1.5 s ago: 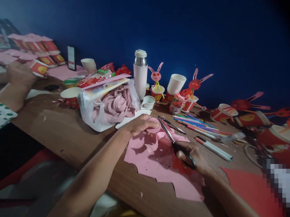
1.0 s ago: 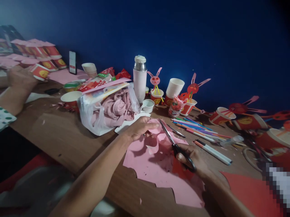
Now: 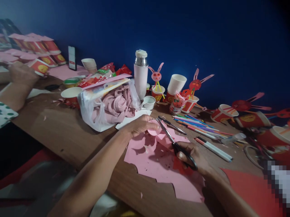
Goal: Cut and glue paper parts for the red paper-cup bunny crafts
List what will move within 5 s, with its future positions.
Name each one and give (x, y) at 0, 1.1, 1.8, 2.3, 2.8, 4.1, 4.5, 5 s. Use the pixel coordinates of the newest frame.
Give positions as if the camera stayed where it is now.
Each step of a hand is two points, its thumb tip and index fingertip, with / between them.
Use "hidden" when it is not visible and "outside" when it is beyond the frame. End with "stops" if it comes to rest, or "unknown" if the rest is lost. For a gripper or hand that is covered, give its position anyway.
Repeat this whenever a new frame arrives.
black-handled scissors: (174, 145) (174, 145) (174, 145) (174, 146) (174, 146) (182, 137) (192, 123) (187, 103)
pink paper circle: (154, 127) (154, 127) (154, 128) (153, 129) (152, 130) (157, 120) (159, 123) (159, 120)
left hand: (159, 128)/(159, 129) (160, 128)/(159, 128) (161, 128)/(160, 128) (160, 129)/(160, 129) (160, 130)/(160, 129) (162, 118)/(160, 122) (165, 116)/(162, 123) (162, 117)/(162, 121)
right hand: (175, 155)/(172, 154) (178, 154)/(170, 154) (177, 155)/(175, 157) (177, 155)/(178, 159) (177, 157)/(178, 159) (180, 145)/(173, 141) (186, 132)/(180, 123) (182, 110)/(182, 102)

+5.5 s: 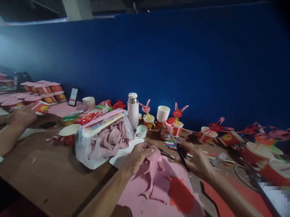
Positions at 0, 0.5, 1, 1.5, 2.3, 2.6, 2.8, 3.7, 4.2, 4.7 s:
black-handled scissors: (178, 148) (176, 168) (170, 173) (170, 173) (170, 174) (171, 175) (171, 176) (172, 175) (179, 164) (177, 157)
pink paper circle: (154, 154) (155, 159) (155, 161) (157, 164) (156, 164) (156, 164) (157, 165) (156, 164) (157, 152) (154, 149)
left hand: (157, 149)/(154, 149) (160, 155)/(156, 155) (160, 158)/(158, 155) (161, 161)/(160, 159) (161, 161)/(162, 158) (162, 162)/(162, 162) (162, 163)/(162, 164) (162, 163)/(161, 164) (157, 148)/(157, 150) (154, 145)/(154, 148)
right hand: (174, 154)/(172, 145) (179, 177)/(170, 176) (175, 184)/(166, 182) (172, 184)/(168, 184) (173, 184)/(169, 186) (173, 185)/(170, 186) (174, 184)/(170, 186) (173, 186)/(171, 187) (175, 171)/(172, 162) (178, 166)/(174, 154)

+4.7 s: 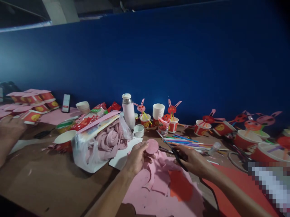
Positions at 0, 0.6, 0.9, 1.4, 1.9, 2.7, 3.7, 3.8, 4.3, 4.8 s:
black-handled scissors: (174, 151) (194, 163) (203, 167) (195, 164) (196, 166) stops
pink paper circle: (152, 146) (155, 148) (155, 149) (166, 163) (179, 177) (179, 198) (176, 198) (176, 199) (176, 198) (189, 172)
left hand: (151, 142)/(151, 145) (155, 145)/(153, 148) (154, 145)/(151, 149) (161, 161)/(165, 162) (169, 174)/(180, 178) (155, 152)/(158, 153) (160, 162)/(161, 162) (160, 162)/(161, 163) (148, 165)/(152, 166) (165, 165)/(170, 167)
right hand: (176, 159)/(171, 149) (201, 177)/(193, 161) (208, 178)/(203, 167) (207, 177)/(201, 168) (195, 174)/(189, 176) (188, 195)/(189, 202) (183, 198)/(183, 203) (183, 197)/(183, 202) (183, 198)/(185, 204) (195, 174)/(194, 181)

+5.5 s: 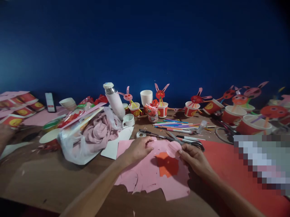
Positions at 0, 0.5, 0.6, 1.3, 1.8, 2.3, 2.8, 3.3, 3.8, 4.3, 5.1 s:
pink paper circle: (174, 149) (169, 158) (169, 158) (166, 161) (167, 162) (165, 164) (165, 165) (165, 165) (165, 164) (184, 140) (176, 148)
small pink paper offcut: (153, 146) (148, 147) (148, 146) (135, 123) (134, 103) (153, 100) (154, 104) hidden hidden hidden hidden
left hand: (152, 147)/(154, 145) (155, 144)/(152, 151) (155, 145)/(154, 147) (137, 123)/(136, 125) (134, 102)/(134, 104) (149, 100)/(151, 102) (151, 107)/(153, 109) (155, 111)/(154, 112) (152, 111)/(153, 112) (153, 131)/(157, 133) (140, 160)/(138, 152)
right hand: (177, 150)/(181, 156) (174, 157)/(178, 165) (173, 157)/(177, 165) (172, 160)/(171, 165) (172, 160)/(169, 164) (172, 163)/(170, 167) (172, 163)/(170, 168) (172, 163)/(170, 168) (172, 162)/(171, 168) (184, 144)/(185, 148) (178, 151)/(178, 155)

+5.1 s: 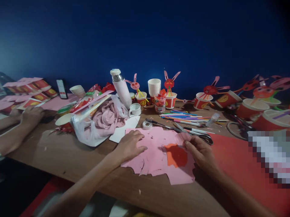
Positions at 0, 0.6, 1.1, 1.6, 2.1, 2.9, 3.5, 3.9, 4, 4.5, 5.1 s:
pink paper circle: (183, 139) (179, 143) (181, 143) (180, 142) (193, 133) (184, 138) (178, 145) (170, 141) (169, 147) (174, 149) (170, 150)
orange paper scrap: (176, 156) (176, 156) (176, 156) (176, 156) (177, 157) (147, 147) (142, 140) stops
pink paper piece with curved cutout: (135, 160) (138, 132) (137, 146) (135, 154) (139, 166) (139, 166) hidden hidden hidden hidden hidden
left hand: (146, 147)/(145, 139) (133, 138)/(132, 132) (138, 146)/(138, 140) (135, 141)/(136, 130) (167, 149)/(166, 148) (146, 135)/(147, 135) (170, 143)/(168, 144) (165, 142)/(167, 146) (164, 147)/(166, 151) (155, 148)/(162, 151) (157, 150)/(167, 150)
right hand: (185, 142)/(185, 145) (182, 145)/(182, 150) (183, 145)/(182, 147) (183, 145)/(182, 148) (193, 136)/(191, 139) (185, 140)/(185, 146) (180, 144)/(185, 155) (187, 140)/(187, 148) (188, 139)/(188, 146) (183, 150)/(179, 153) (169, 160)/(170, 154)

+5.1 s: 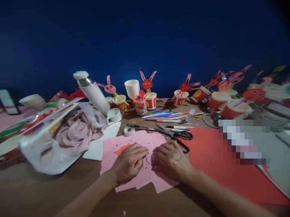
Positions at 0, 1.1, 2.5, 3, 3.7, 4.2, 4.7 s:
left hand: (140, 157)/(150, 155) (149, 160)/(152, 159) (154, 176)/(155, 165) (153, 176)/(153, 166) (134, 149)/(139, 148) (119, 136)/(123, 136) (126, 134)/(125, 127)
right hand: (153, 165)/(154, 158) (156, 162)/(156, 162) (160, 154)/(161, 159) (157, 158)/(154, 159) (156, 160)/(157, 161) (169, 136)/(167, 131) (171, 135)/(169, 130)

